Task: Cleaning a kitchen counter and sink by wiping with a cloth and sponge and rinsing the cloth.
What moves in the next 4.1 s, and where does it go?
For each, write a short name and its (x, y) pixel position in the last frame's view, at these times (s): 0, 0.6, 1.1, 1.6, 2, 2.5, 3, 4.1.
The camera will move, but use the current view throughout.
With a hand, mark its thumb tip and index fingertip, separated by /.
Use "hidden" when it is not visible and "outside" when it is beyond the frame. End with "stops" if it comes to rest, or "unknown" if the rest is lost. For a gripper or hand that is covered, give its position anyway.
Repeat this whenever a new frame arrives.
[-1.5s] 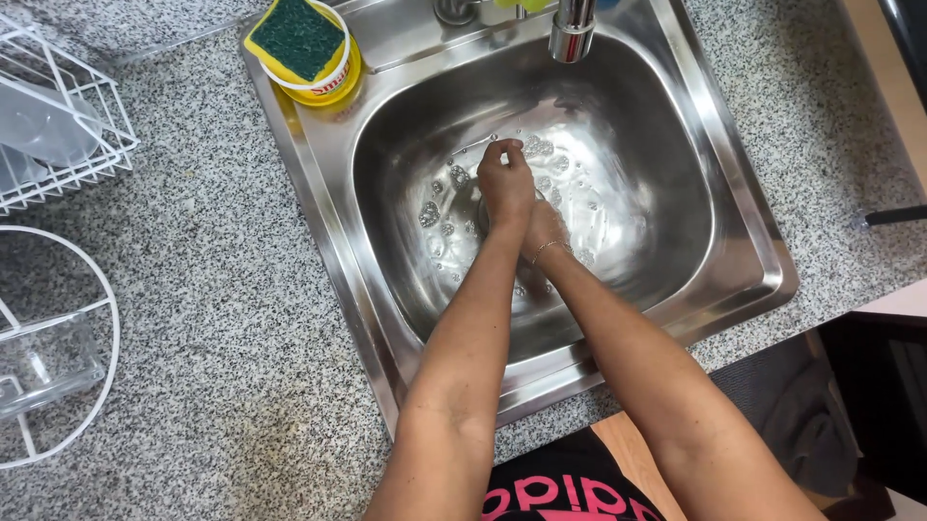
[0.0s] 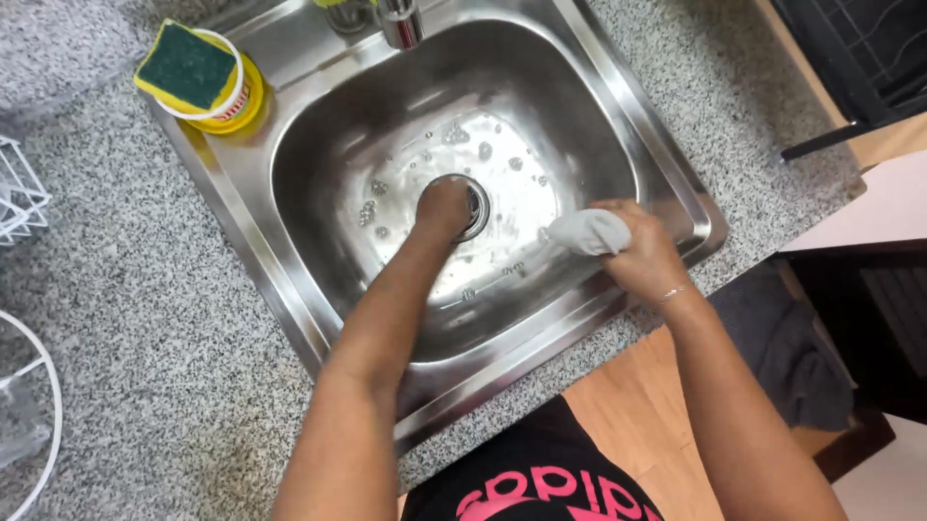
white cloth: (589, 232) (611, 237) (601, 253) (593, 257) (586, 259) (586, 257) (578, 250) outside
round metal sink strainer: (463, 207) (456, 196) (457, 209) (459, 206) (458, 208) (460, 208) (440, 203) (440, 203)
left hand: (463, 198)/(460, 198) (453, 194)/(453, 189) (455, 202)/(457, 199) (451, 202)/(451, 192) (458, 206)/(459, 199) (453, 202)/(455, 199) (497, 216)/(494, 181) outside
right hand: (603, 258)/(589, 221) (614, 262)/(597, 221) (594, 263)/(599, 248) (584, 265)/(596, 255) (576, 259)/(590, 253) (577, 256)/(592, 253) (583, 260)/(594, 248) outside

